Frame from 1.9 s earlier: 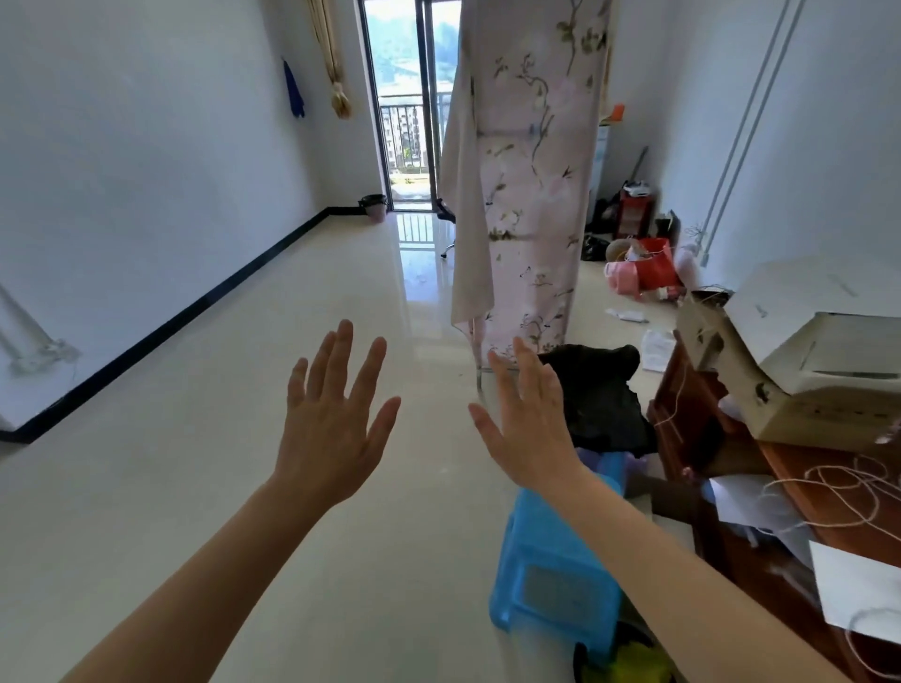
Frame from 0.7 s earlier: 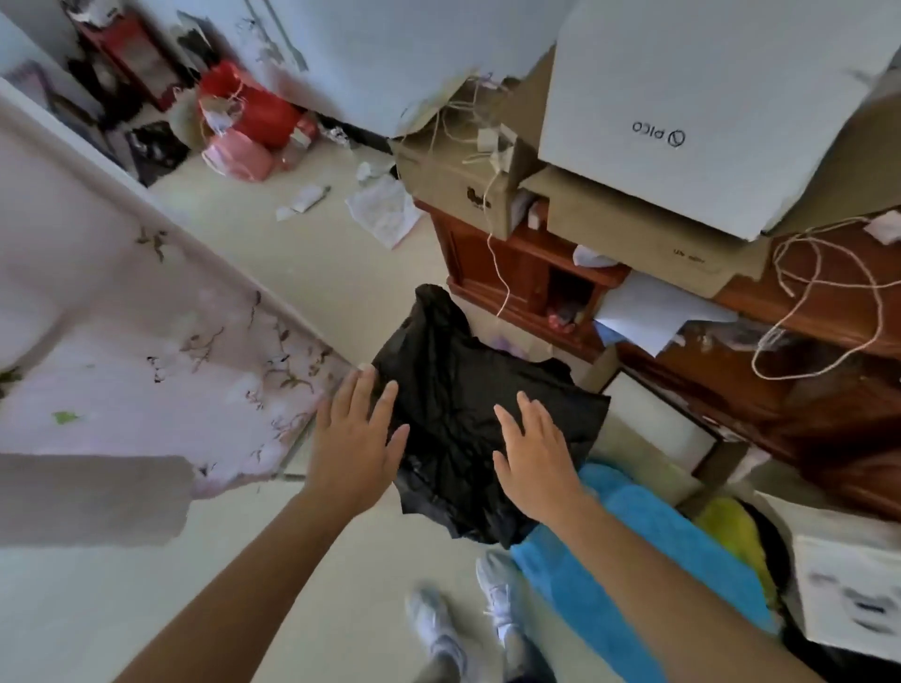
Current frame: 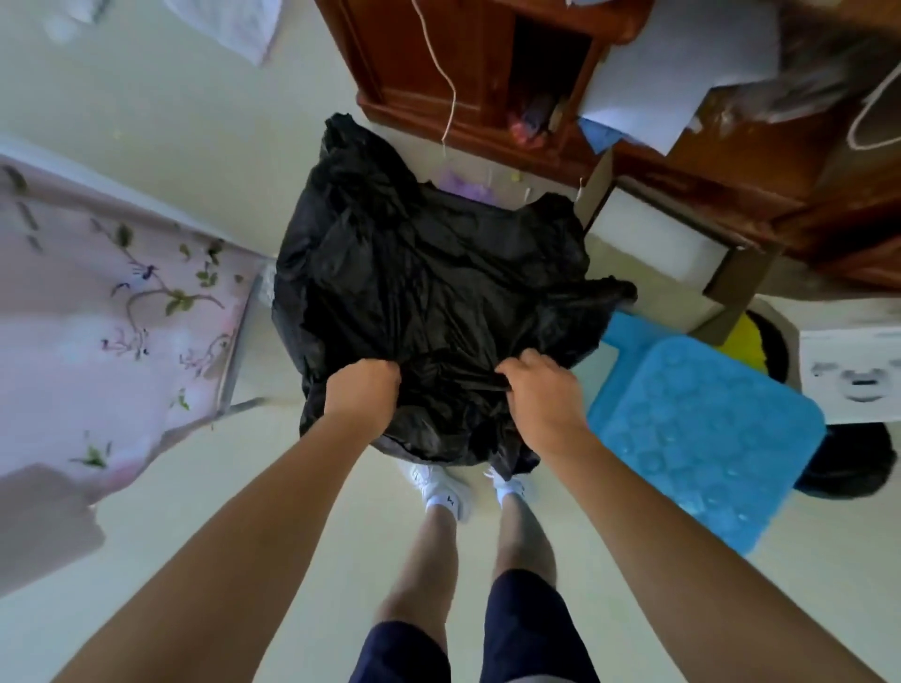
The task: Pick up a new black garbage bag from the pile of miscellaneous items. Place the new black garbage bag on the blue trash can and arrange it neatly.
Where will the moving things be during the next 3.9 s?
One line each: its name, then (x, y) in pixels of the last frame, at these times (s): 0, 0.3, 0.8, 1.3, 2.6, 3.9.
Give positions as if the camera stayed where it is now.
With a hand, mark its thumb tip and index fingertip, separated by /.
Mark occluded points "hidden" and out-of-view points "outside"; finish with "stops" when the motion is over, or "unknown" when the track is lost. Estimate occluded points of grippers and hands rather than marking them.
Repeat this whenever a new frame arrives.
new black garbage bag: (436, 303) (432, 329) outside outside outside outside
left hand: (381, 381)/(390, 383) (373, 337)/(374, 290) (551, 601)/(786, 448) unknown
right hand: (519, 411)/(505, 388) (544, 421)/(529, 399) outside outside outside unknown

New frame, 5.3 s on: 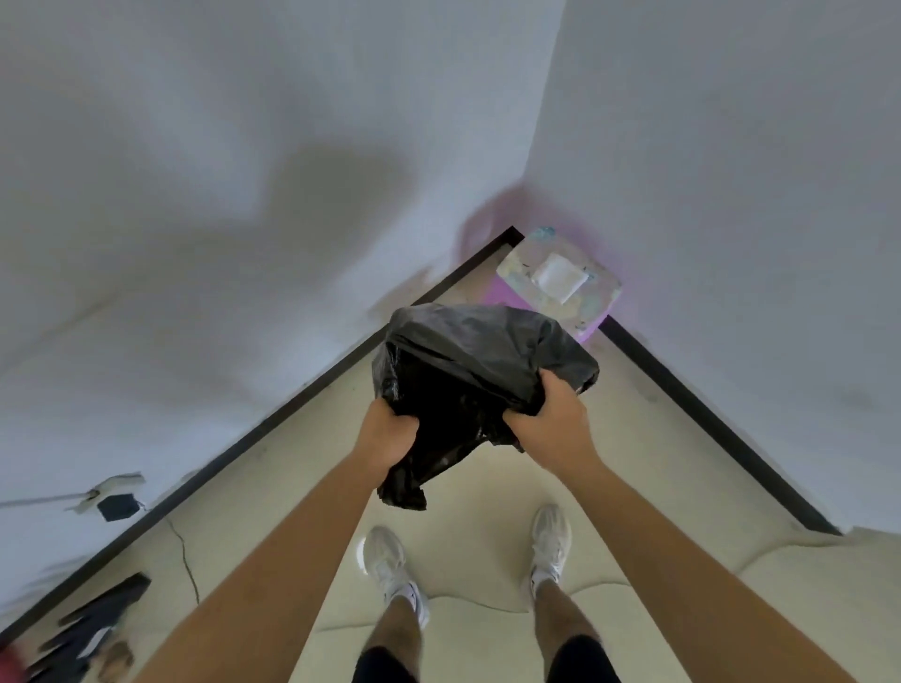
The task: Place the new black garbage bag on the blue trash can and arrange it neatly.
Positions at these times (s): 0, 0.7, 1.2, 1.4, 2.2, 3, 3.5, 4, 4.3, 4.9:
new black garbage bag: (465, 380) (432, 369) (454, 404) (453, 400) (462, 392) (462, 391) (460, 376) (461, 378) (461, 377) (448, 366)
left hand: (405, 428)/(413, 423) (435, 380)/(433, 364) (443, 410)/(445, 410) (436, 396)/(439, 387) (451, 366)/(448, 372) (435, 350)/(430, 358) (426, 340)/(427, 340) (418, 344)/(421, 343) (427, 357)/(423, 358) (412, 339)/(405, 336)
right hand: (506, 414)/(515, 394) (470, 393)/(469, 375) (466, 389)/(458, 369) (485, 399)/(476, 396) (494, 380)/(489, 376) (478, 361)/(483, 345) (490, 340)/(481, 329) (485, 336)/(496, 343) (480, 343)/(493, 350) (471, 359)/(474, 333)

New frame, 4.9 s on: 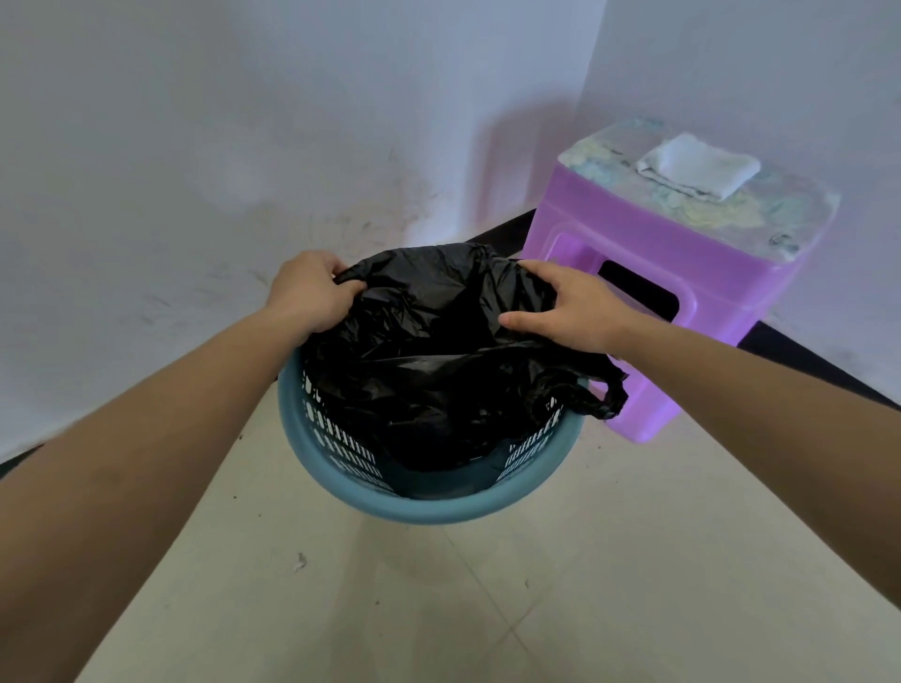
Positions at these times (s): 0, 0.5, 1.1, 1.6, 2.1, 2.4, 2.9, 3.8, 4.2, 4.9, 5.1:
new black garbage bag: (443, 352) (422, 318) (461, 288) (458, 298) (463, 312) (479, 312) (452, 328) (424, 343) (424, 306) (426, 315) (420, 313)
blue plastic trash can: (436, 394) (428, 360) (453, 344) (458, 346) (461, 345) (423, 343) stops
left hand: (363, 277)/(350, 277) (327, 277)/(316, 286) (412, 307)/(416, 294) (396, 390)/(405, 377) (393, 358)/(386, 405) (402, 312)/(406, 319) (420, 367)/(391, 362) (522, 454)/(468, 429) (473, 392)/(472, 358) (485, 401)/(473, 361) (467, 404)/(459, 370)
right hand: (501, 320)/(507, 270) (553, 317)/(544, 336) (579, 281)/(584, 275) (610, 326)/(610, 322) (581, 402)/(562, 376) (632, 341)/(625, 346) (489, 395)/(487, 397) (526, 294)/(546, 254) (557, 304)/(540, 315) (563, 264)/(550, 269) (495, 238)/(485, 259)

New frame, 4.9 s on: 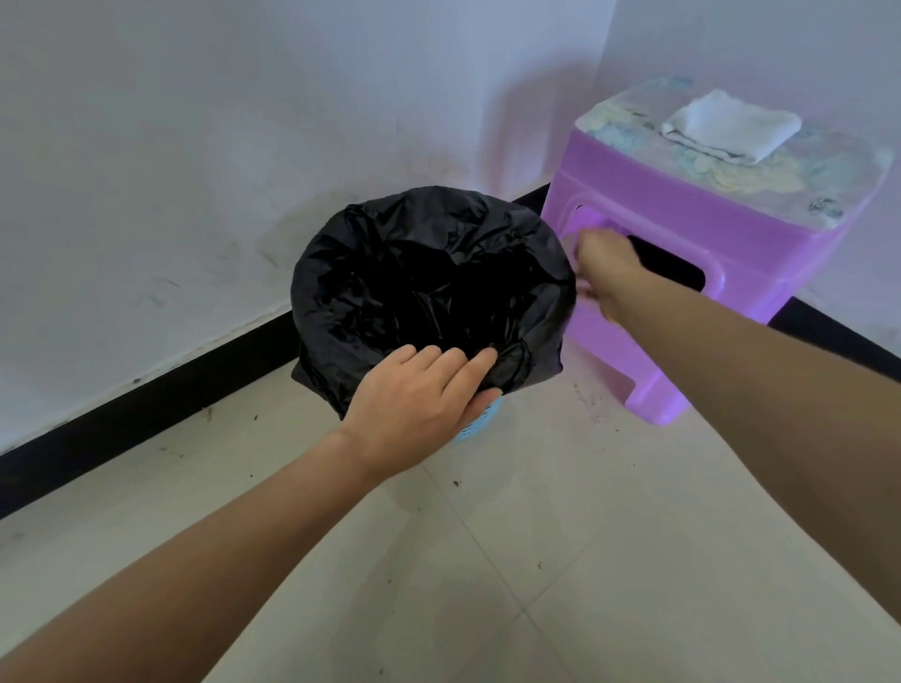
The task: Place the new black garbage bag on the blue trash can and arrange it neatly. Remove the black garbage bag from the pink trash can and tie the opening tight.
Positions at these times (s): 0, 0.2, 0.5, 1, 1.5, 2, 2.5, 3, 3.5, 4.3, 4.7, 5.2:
new black garbage bag: (434, 293) (427, 291) (424, 290) (422, 272) (422, 272) (422, 272) hidden hidden hidden hidden hidden hidden
left hand: (494, 381)/(482, 340) (475, 385)/(467, 349) (434, 377)/(430, 333) (415, 381)/(415, 326) unknown
right hand: (579, 237)/(565, 244) (506, 210)/(496, 234) (527, 250)/(541, 238) (526, 215)/(564, 186) unknown

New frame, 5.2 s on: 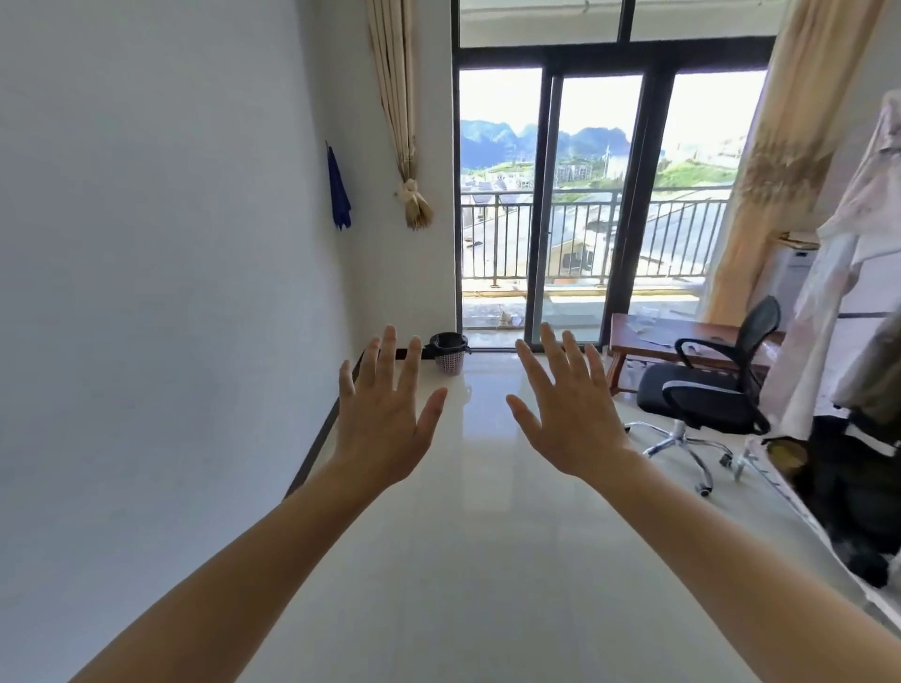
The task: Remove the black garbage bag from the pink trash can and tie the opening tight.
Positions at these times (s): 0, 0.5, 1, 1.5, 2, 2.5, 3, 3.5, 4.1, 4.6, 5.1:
left hand: (437, 391)/(412, 344) (432, 273)/(419, 255) (438, 248)/(430, 242) (449, 237)/(442, 235) (432, 244)/(427, 243) (442, 291)/(437, 292) (428, 341)/(424, 349) (427, 338)/(429, 340) (448, 317)/(450, 316) (437, 312)/(434, 312) (432, 318)/(433, 319)
right hand: (512, 397)/(526, 343) (467, 281)/(474, 261) (464, 263)/(468, 250) (466, 242)/(470, 233) (451, 253)/(455, 247) (460, 294)/(464, 292) (465, 339)/(469, 350) (467, 332)/(463, 339) (460, 337)/(469, 339) (459, 312)/(463, 308) (458, 327)/(465, 327)

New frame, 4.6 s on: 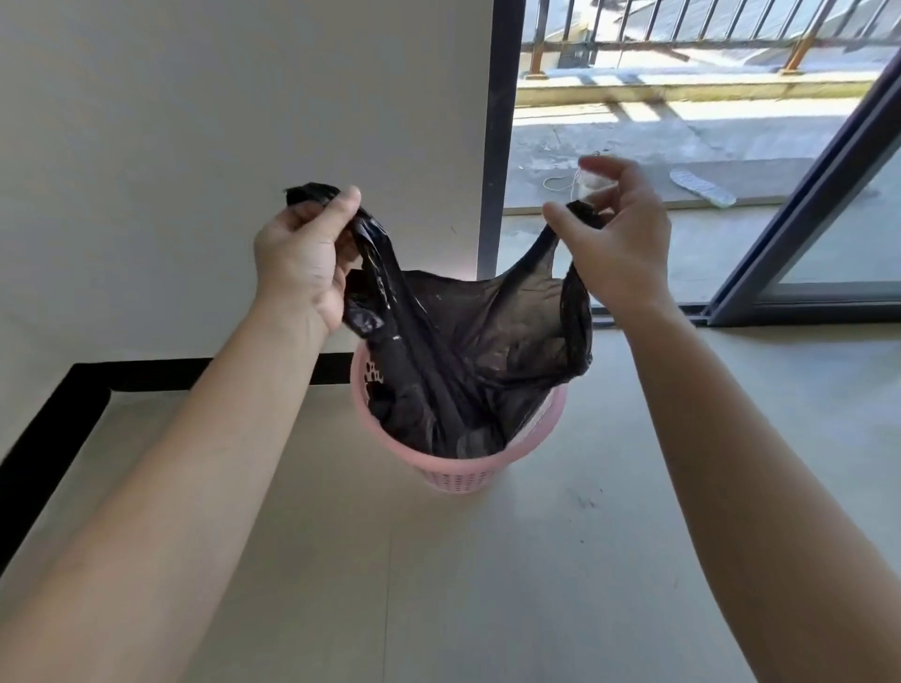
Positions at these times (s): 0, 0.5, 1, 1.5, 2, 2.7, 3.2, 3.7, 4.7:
black garbage bag with trash: (458, 352) (451, 370) (443, 376) (439, 380) (443, 381) (445, 405) (450, 404) (443, 397) (441, 397)
left hand: (362, 198)/(332, 208) (337, 242)/(340, 256) (409, 318)/(320, 308) (438, 282)/(425, 304) (352, 266)/(377, 264) (455, 341)/(451, 362) (425, 306)/(446, 338) (416, 317)/(425, 314) (395, 299)/(408, 291)
right hand: (547, 200)/(580, 160) (531, 314)/(554, 281) (477, 341)/(493, 324) (461, 324)/(452, 307) (491, 333)/(497, 353) (466, 350)/(483, 359) (477, 360)/(492, 377) (471, 363)/(465, 357) (452, 371)/(452, 398)

